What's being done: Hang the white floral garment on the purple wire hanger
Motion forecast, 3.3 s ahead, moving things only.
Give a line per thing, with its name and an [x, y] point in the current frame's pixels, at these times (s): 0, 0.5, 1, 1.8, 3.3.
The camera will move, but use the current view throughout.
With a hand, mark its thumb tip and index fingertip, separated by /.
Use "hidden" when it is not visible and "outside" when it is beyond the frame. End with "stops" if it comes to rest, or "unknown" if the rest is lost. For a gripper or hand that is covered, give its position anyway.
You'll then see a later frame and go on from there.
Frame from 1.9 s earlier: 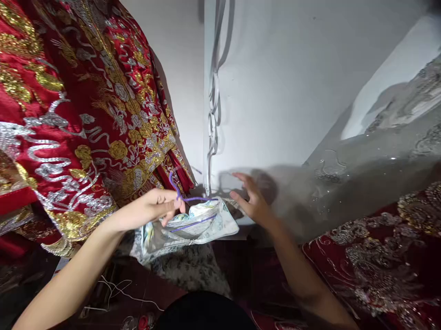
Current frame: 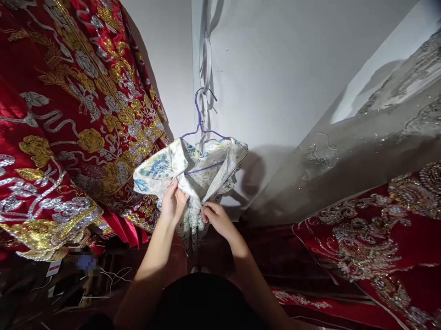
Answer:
white floral garment: [192, 179] [213, 179] [204, 182] [201, 181] [211, 236]
left hand: [181, 182]/[187, 180] [205, 211]/[204, 213] [207, 206]/[206, 201] [155, 177]/[159, 181] [193, 220]/[185, 234]
right hand: [201, 209]/[204, 218] [202, 205]/[202, 216] [209, 150]/[203, 164] [205, 186]/[205, 197] [212, 223]/[222, 229]

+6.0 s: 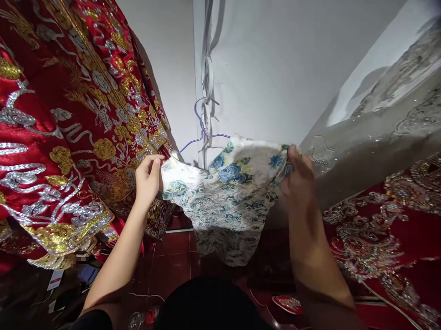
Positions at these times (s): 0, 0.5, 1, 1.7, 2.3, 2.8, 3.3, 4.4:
white floral garment: [222, 194] [207, 220] [193, 229] [226, 201] [210, 193] [219, 183] [212, 179] [206, 183]
purple wire hanger: [206, 143] [176, 169] [202, 205] [239, 146] [212, 153] [219, 146] stops
left hand: [162, 161]/[165, 160] [174, 167]/[179, 167] [196, 199]/[195, 206] [151, 193]/[155, 194] [198, 191]/[195, 195] [202, 190]/[204, 196] [199, 201]/[201, 199] [208, 202]/[208, 197]
right hand: [290, 148]/[282, 149] [270, 271]/[227, 228] [244, 191]/[245, 197] [286, 163]/[278, 162] [261, 171]/[257, 169] [230, 193]/[232, 195] unknown

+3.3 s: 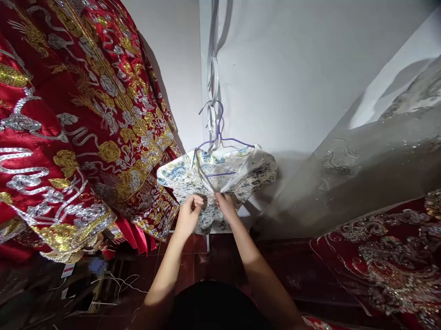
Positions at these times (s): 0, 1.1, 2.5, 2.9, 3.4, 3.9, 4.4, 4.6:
white floral garment: [216, 183] [211, 187] [234, 196] [212, 188] [226, 215] [212, 236] [204, 227] [207, 224]
left hand: [202, 206]/[204, 203] [211, 207]/[212, 201] [216, 155]/[217, 154] [154, 184]/[159, 186] [205, 198]/[207, 203] [210, 201]/[213, 198] [191, 220]/[194, 220] [181, 227]/[182, 229]

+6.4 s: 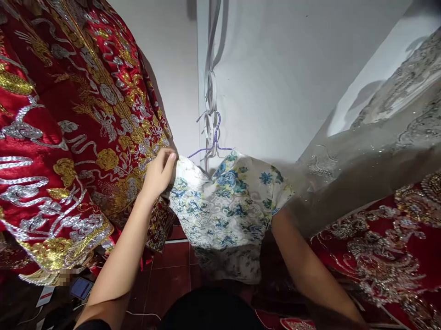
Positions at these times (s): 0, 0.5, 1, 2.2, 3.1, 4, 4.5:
white floral garment: [224, 209] [235, 201] [217, 237] [217, 197] [204, 200] [221, 191] [211, 195]
purple wire hanger: [215, 152] [227, 139] [203, 189] [206, 157] [215, 160] stops
left hand: [176, 157]/[179, 157] [172, 135]/[174, 137] [207, 185]/[219, 182] [149, 188]/[160, 178] [185, 209]/[182, 203] [212, 226]/[213, 229] [215, 225]/[217, 231]

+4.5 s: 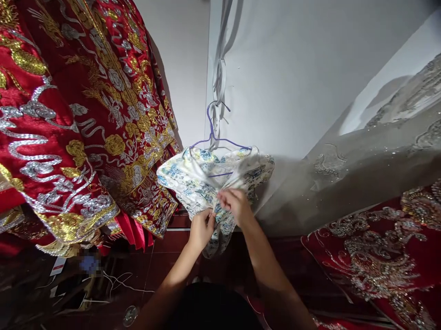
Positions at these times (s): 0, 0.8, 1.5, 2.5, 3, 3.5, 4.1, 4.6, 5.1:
white floral garment: [212, 186] [215, 190] [219, 193] [209, 235] [208, 208] [202, 191] [217, 195] [222, 196] [213, 192]
purple wire hanger: [215, 153] [215, 153] [215, 153] [215, 153] [215, 153] [215, 153] [225, 149] [210, 146] [206, 143]
left hand: [214, 214]/[216, 220] [217, 159]/[218, 161] [194, 198]/[191, 199] [205, 211]/[205, 213] [178, 201]/[177, 206] [171, 182]/[167, 185] [185, 152]/[190, 150] [183, 144]/[187, 143] [178, 149]/[177, 147]
right hand: [220, 190]/[218, 198] [221, 166]/[216, 173] [211, 213]/[212, 223] [221, 193]/[216, 175] [234, 174]/[238, 180] [237, 171]/[241, 179] [268, 173]/[280, 156] unknown

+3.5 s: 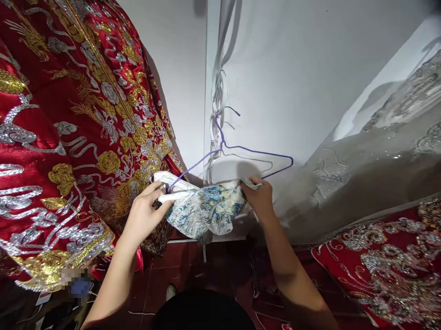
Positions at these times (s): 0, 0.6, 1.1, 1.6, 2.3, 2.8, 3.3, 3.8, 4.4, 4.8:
white floral garment: [205, 207] [223, 212] [229, 213] [218, 208] [219, 295] [220, 218] [206, 199] [208, 201] [224, 201] [227, 199]
purple wire hanger: [227, 163] [223, 163] [212, 159] [210, 157] [209, 224] [246, 160] [220, 167] [231, 161] stops
left hand: [171, 199]/[168, 202] [186, 167]/[191, 164] [184, 158]/[187, 156] [179, 163]/[176, 161] [228, 195]/[235, 204] [164, 190]/[175, 187] [178, 207]/[175, 202] [185, 214]/[182, 210] [229, 231]/[230, 235] [228, 225]/[227, 231]
right hand: [241, 183]/[246, 191] [275, 184]/[286, 166] unknown

